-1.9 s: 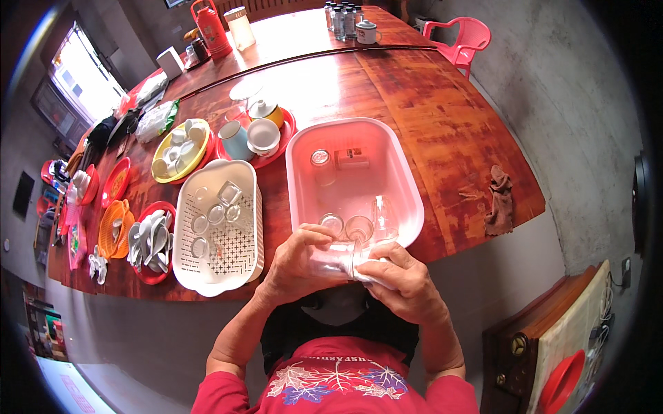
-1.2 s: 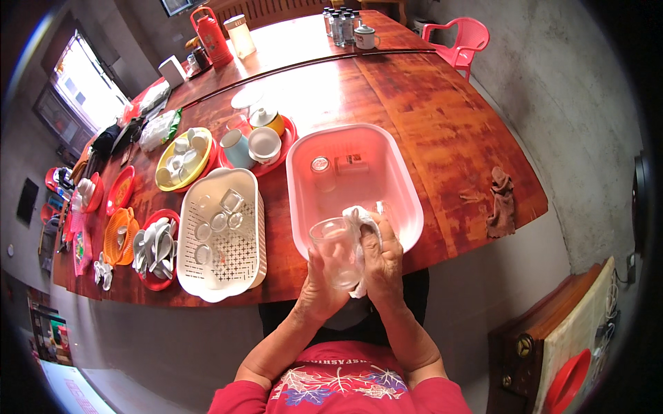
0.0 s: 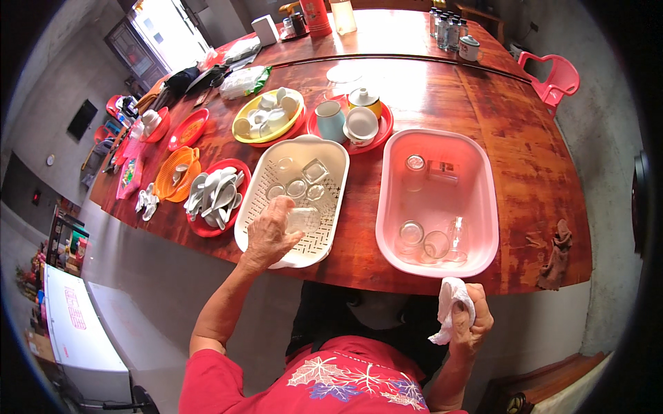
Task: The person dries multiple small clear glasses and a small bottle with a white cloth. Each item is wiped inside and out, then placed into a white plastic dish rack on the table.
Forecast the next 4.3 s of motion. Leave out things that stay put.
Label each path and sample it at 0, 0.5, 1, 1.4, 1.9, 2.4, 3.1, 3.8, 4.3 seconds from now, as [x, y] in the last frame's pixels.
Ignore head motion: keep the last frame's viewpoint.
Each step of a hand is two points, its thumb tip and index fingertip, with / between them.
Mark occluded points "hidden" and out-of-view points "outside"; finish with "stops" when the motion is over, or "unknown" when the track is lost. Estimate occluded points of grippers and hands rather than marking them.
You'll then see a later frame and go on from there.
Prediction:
white cloth: [453, 306] [455, 312] [458, 316] [476, 320] [488, 326] [484, 322] [449, 213] [457, 225] [465, 199]
tall clear glass: [457, 240] [457, 240] [457, 240] [457, 240] [456, 231] [469, 182] [434, 219] [439, 227] [446, 208]
left hand: [299, 232]/[290, 206] [291, 215]/[299, 201] [294, 222]/[298, 195] [440, 225]/[433, 195] [462, 236]/[446, 220] [470, 191]/[463, 159] [449, 227]/[444, 197] [447, 234]/[447, 201] [451, 231]/[443, 182]
right hand: [455, 305]/[458, 292] [458, 311]/[461, 298] [459, 315]/[465, 305] [477, 319]/[484, 308] [490, 325]/[496, 315] [488, 320]/[492, 310] [443, 224]/[452, 202] [450, 230]/[455, 214] [457, 206]/[462, 189]

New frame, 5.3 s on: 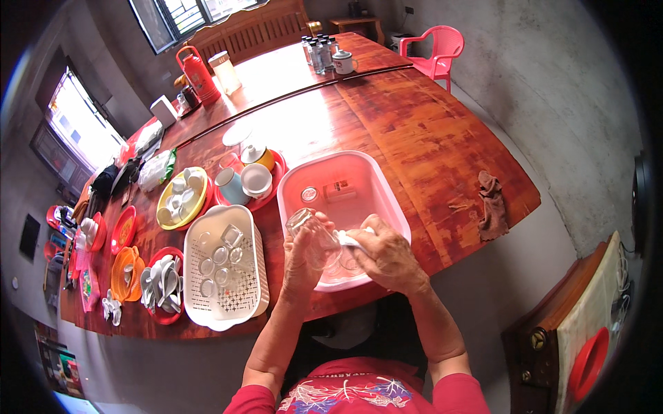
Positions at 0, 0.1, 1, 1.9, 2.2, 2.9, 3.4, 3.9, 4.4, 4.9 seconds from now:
white cloth: [354, 240] [351, 222] [352, 262] [354, 271] [358, 259] [356, 259] [339, 284] [352, 303] [392, 300] [399, 301]
tall clear glass: [313, 231] [315, 235] [316, 228] [320, 240] [326, 245] [330, 261] [313, 250] [317, 260] [207, 277] [214, 297]
left hand: [302, 230]/[314, 213] [301, 230]/[317, 210] [284, 219]/[312, 212] [288, 230]/[317, 217] [298, 233]/[318, 223] [316, 253]/[321, 229] [286, 234]/[312, 229] [290, 242]/[324, 236] [192, 274]/[201, 265] [223, 300]/[207, 293]
right hand: [352, 245]/[346, 228] [353, 236]/[347, 217] [347, 260]/[347, 244] [353, 279]/[343, 259] [354, 269]/[347, 254] [350, 248]/[341, 241] [340, 270]/[339, 259] [352, 289]/[340, 280] [399, 293]/[386, 277] [407, 295]/[396, 281]

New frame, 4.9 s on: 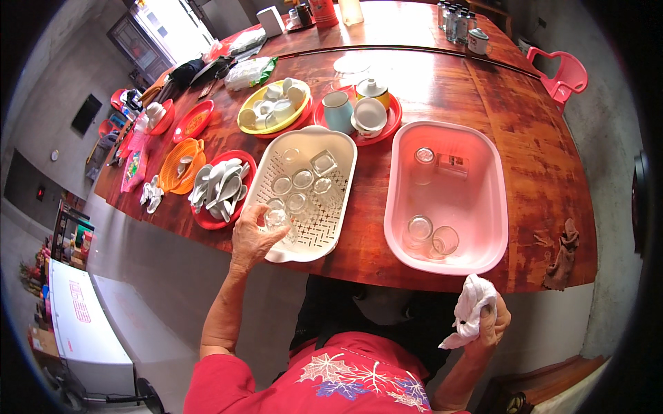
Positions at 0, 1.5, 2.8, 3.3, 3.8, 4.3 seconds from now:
white cloth: [471, 308] [489, 322] [525, 282] [513, 258] [494, 203] [474, 227]
tall clear glass: [278, 220] [288, 230] stops
round clear glass: [444, 241] [442, 245] [471, 170] [465, 172] [473, 214] [464, 225]
left hand: [286, 228]/[270, 214] [433, 256]/[450, 230] [475, 187]/[468, 150] [469, 185]/[455, 153] [465, 232]/[473, 195] [455, 230]/[468, 188]
right hand: [484, 307]/[477, 287] [501, 322]/[491, 303] [539, 272]/[536, 256] [519, 255]/[525, 234] [482, 210]/[494, 193] [466, 239]/[476, 221]

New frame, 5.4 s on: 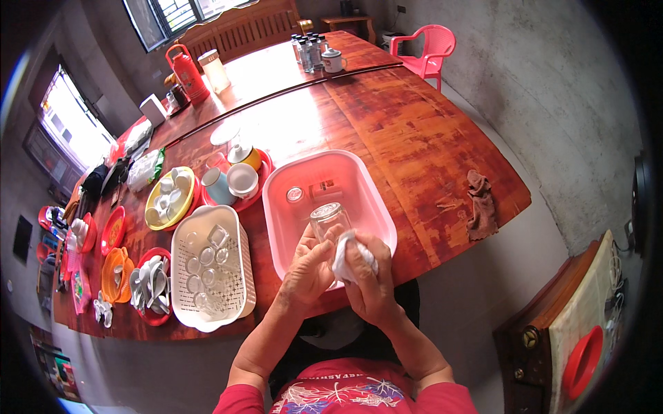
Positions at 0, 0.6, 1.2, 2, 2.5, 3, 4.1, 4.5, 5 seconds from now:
white cloth: [350, 256] [341, 207] [334, 264] [345, 273] [342, 291] [333, 287] [328, 275] [322, 296] [328, 305]
round clear glass: [331, 226] [326, 237] [310, 234] [313, 240] [323, 247] [315, 251] [296, 250] [290, 252] [271, 258]
left hand: [326, 243]/[328, 212] [338, 253]/[325, 220] [287, 220]/[311, 215] [286, 230]/[313, 223] [304, 245]/[314, 228] [301, 243]/[318, 232] [272, 240]/[294, 234] [260, 242]/[287, 234] [247, 249]/[268, 241]
right hand: [347, 272]/[349, 246] [349, 215]/[339, 206] [337, 267]/[337, 258] [345, 283]/[339, 260] [348, 274]/[334, 249] [331, 280]/[321, 262] [326, 255]/[318, 252] [327, 292]/[323, 277] [332, 310]/[323, 292]

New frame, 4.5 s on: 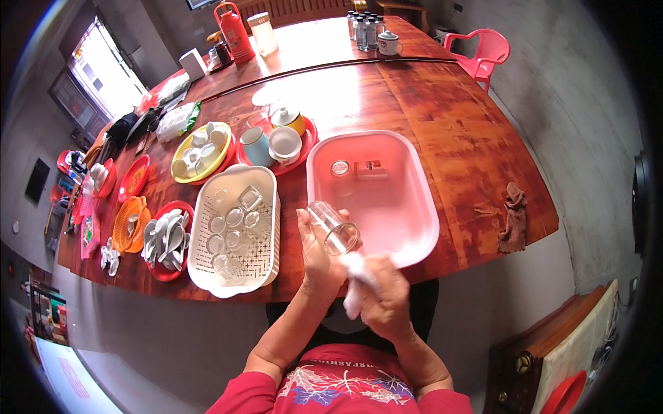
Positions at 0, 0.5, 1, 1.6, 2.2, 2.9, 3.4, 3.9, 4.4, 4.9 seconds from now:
white cloth: [357, 279] [361, 289] [413, 292] [414, 293] [418, 292] [429, 295] [427, 294] [377, 240] [397, 218] [384, 227]
round clear glass: [334, 228] [316, 231] [234, 243] [254, 246] stops
square-rimmed glass with orange print: hidden [347, 239] [347, 239] [347, 239] [347, 239] [351, 231] [359, 203] [374, 223] [376, 242] [366, 239]
left hand: [298, 212]/[328, 208] [284, 217]/[308, 212] [246, 243]/[229, 227] [266, 255]/[253, 235] [268, 250]/[247, 218] [361, 236]/[350, 217] [362, 212]/[359, 188] [365, 235]/[377, 222] [372, 250]/[374, 222] [356, 241]/[365, 221]
right hand: [362, 276]/[363, 260] [362, 295]/[359, 275] [416, 285]/[413, 273] [417, 286]/[415, 274] [419, 289]/[417, 277] [431, 290]/[430, 279] [430, 286]/[430, 275] [371, 249]/[383, 227] [404, 222]/[400, 208] [385, 242]/[392, 215]

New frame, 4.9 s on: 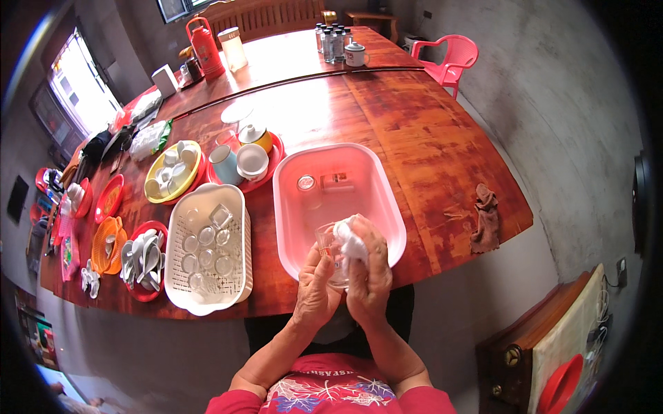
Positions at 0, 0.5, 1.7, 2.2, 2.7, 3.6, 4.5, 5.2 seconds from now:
white cloth: [350, 239] [334, 259] [338, 280] [342, 237] [338, 277] [313, 303] [337, 277] [347, 287]
square-rimmed glass with orange print: [334, 252] [314, 246] [309, 263] [320, 266] [316, 267] [296, 251] [323, 272] [323, 284]
left hand: [324, 254]/[332, 233] [309, 251]/[324, 229] [278, 248]/[310, 238] [284, 254]/[319, 238] [289, 254]/[320, 236] [267, 252]/[304, 232] [341, 290]/[323, 253] [337, 309]/[333, 264]
right hand: [352, 253]/[356, 227] [333, 276]/[338, 252] [329, 292]/[330, 275] [338, 248]/[337, 230] [335, 287]/[337, 262] [317, 308]/[317, 290] [357, 291]/[344, 267] [363, 303]/[349, 281]

